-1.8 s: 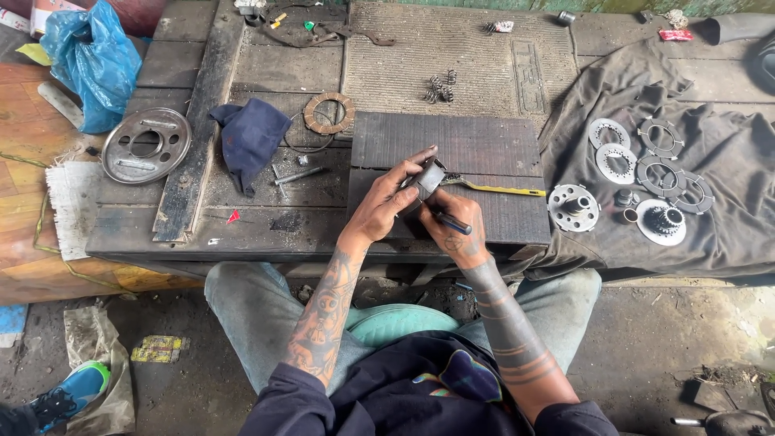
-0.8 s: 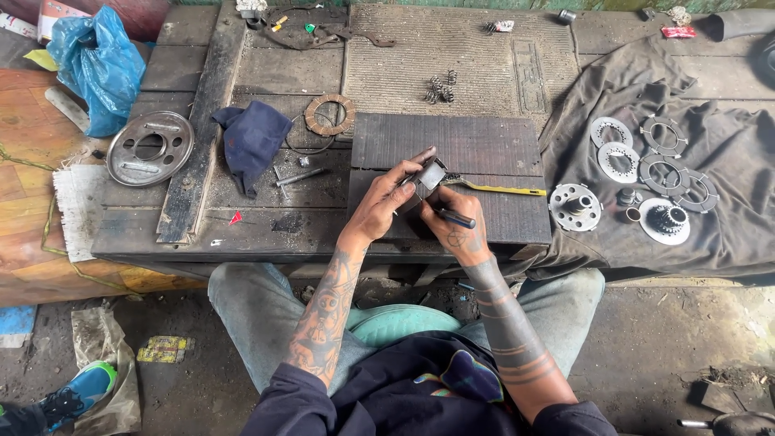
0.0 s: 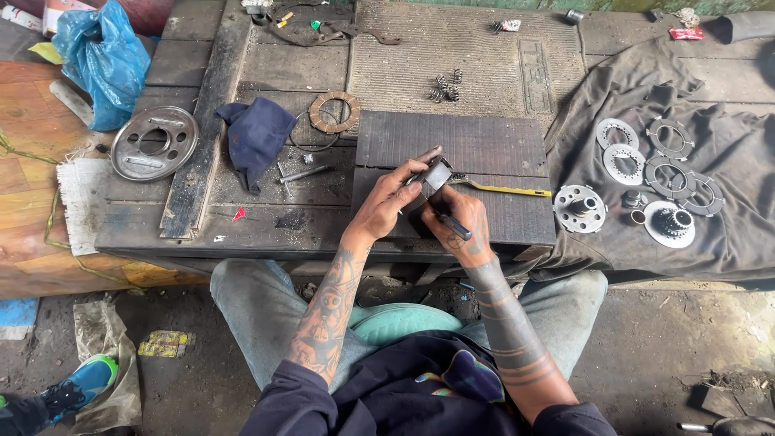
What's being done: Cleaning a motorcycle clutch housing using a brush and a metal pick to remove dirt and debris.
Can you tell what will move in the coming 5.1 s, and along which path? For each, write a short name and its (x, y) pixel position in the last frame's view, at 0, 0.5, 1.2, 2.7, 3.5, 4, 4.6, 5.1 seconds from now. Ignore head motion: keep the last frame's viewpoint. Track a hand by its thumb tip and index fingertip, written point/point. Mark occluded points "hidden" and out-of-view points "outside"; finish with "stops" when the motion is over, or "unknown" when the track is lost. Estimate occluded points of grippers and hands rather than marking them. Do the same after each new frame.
black-handled metal pick: (444, 218) (438, 220) (439, 217) (451, 205) (451, 203) (450, 205) (453, 201) (445, 209)

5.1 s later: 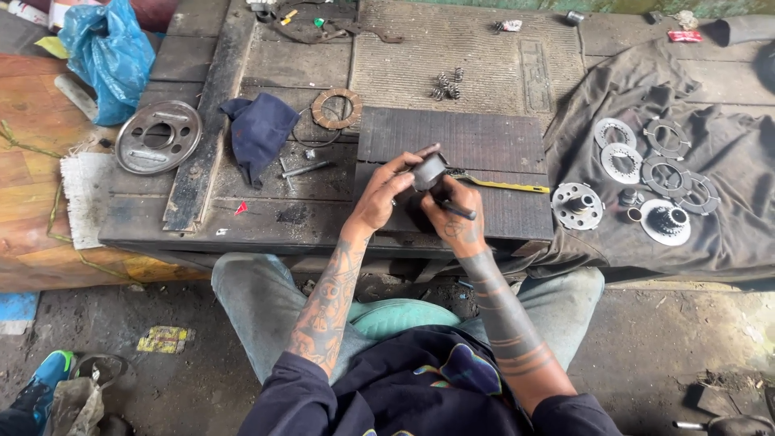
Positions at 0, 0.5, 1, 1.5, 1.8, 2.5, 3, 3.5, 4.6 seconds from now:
round metal clutch housing: (424, 176) (405, 172) (394, 156) (394, 152) (399, 160) (413, 170) (428, 189) (417, 188) (419, 188)
black-handled metal pick: (447, 203) (453, 206) (453, 208) (453, 210) (458, 206) (479, 198) (489, 206) (516, 179) (499, 143)
left hand: (419, 173)/(434, 163) (388, 170)/(405, 162) (382, 160)/(378, 122) (397, 157)/(387, 152) (401, 164)/(394, 144) (413, 190)/(414, 173) (434, 227)/(437, 186) (432, 219)/(408, 158) (441, 222)/(411, 156)
right hand: (429, 197)/(434, 199) (434, 192)/(437, 197) (434, 191)/(438, 195) (430, 194)/(434, 196) (433, 191)/(437, 193) (453, 178)/(457, 182) (472, 179)/(473, 177) (500, 171)/(487, 175) (494, 178)/(502, 160)

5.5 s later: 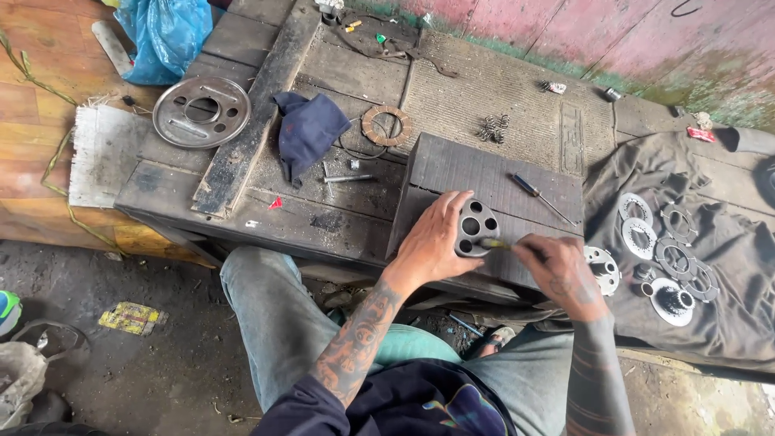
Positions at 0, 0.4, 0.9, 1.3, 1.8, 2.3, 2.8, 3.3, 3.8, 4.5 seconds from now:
round metal clutch housing: (473, 229) (472, 219) (476, 207) (482, 201) (478, 236) (475, 260) (494, 211) (495, 228) (482, 217) (482, 214)
yellow-handled wire brush: (513, 247) (529, 193) (522, 164) (512, 158) (528, 159) (545, 161) (566, 162) (594, 198) (603, 169) (551, 159)
left hand: (478, 265)/(472, 192) (480, 255)/(471, 185) (487, 243)/(473, 182) (490, 218)/(480, 185) unknown
right hand: (511, 248)/(512, 253) (523, 222)/(531, 225) (518, 217)/(526, 214) (496, 222)/(509, 217) (517, 211)/(507, 223) (509, 206)/(516, 211) (520, 225)/(527, 228) (528, 236)/(540, 237) (522, 206)/(538, 203) (478, 198)/(492, 193)

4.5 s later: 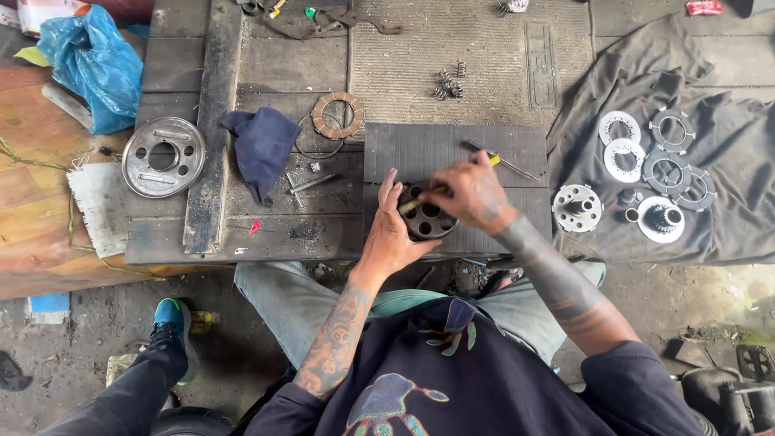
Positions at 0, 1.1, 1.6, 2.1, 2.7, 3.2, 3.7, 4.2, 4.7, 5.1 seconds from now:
yellow-handled wire brush: (446, 188) (461, 194) (466, 219) (485, 223) (508, 202) (490, 195) (490, 187) (473, 203) (478, 219) (474, 211)
left hand: (439, 238)/(404, 182) (440, 236)/(406, 176) (441, 238)/(407, 181) (438, 242)/(411, 182) (437, 242)/(416, 185) (435, 244)/(415, 186) (435, 243)/(415, 187) (434, 243)/(421, 189) (434, 242)/(427, 197) (436, 243)/(429, 199)
right hand: (426, 190)/(440, 180) (440, 201)/(452, 196) (450, 213)/(465, 212) (470, 218)/(483, 218) (487, 200)/(500, 201) (472, 191)/(485, 196) (468, 186)/(483, 191) (482, 214)/(479, 212) (483, 232)/(483, 216) (485, 239)/(482, 220)

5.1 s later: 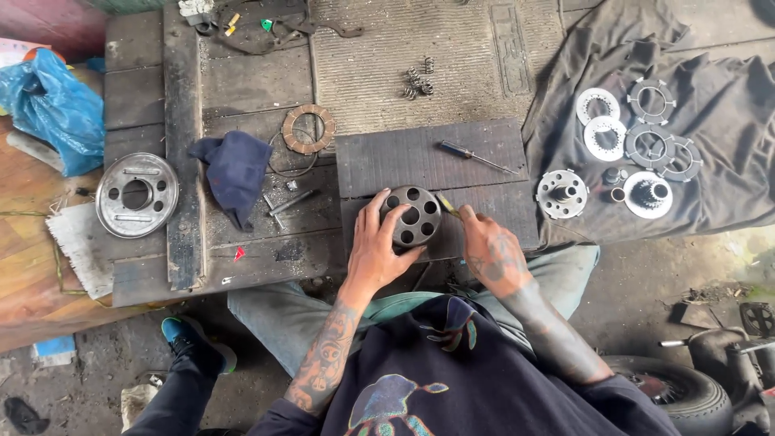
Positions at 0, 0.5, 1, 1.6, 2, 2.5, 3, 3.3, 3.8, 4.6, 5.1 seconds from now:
yellow-handled wire brush: (458, 213) (447, 206) (430, 228) (467, 190) (451, 215) (478, 221) (496, 202) (485, 213) (458, 223) (458, 190) (449, 192)
left hand: (422, 252)/(409, 209) (423, 250)/(397, 201) (424, 249)/(393, 203) (424, 251)/(395, 202) (423, 251)/(394, 203) (422, 251)/(394, 202) (424, 252)/(396, 203) (423, 251)/(394, 204) (422, 251)/(393, 203) (423, 249)/(385, 197) (423, 250)/(383, 197)
right hand: (471, 241)/(466, 222) (458, 219)/(454, 214) (439, 235)/(436, 228) (446, 199)/(454, 198) (435, 218)/(445, 216) (457, 221)/(466, 220) (460, 215)/(471, 213) (445, 223)/(455, 223) (436, 225)/(445, 224) (423, 210)/(434, 205) (422, 203)/(434, 200)

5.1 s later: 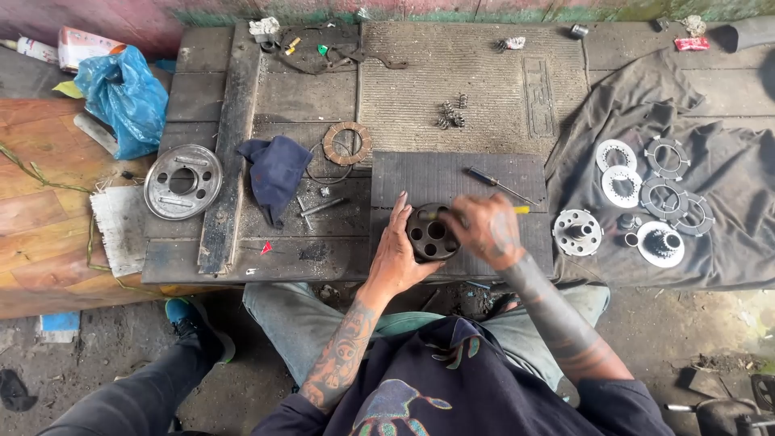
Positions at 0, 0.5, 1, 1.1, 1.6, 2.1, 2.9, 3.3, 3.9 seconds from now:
yellow-handled wire brush: (472, 213) (462, 228) (462, 234) (480, 212) (476, 213) (467, 218) (468, 214) (485, 230) (499, 244)
right hand: (446, 220)/(457, 218) (444, 230)/(454, 227) (440, 231)/(452, 232) (448, 222)/(460, 222) (446, 223)/(457, 222) (435, 219)/(445, 216) (441, 213)/(453, 212) (453, 227)/(464, 232) (475, 240)/(487, 242)

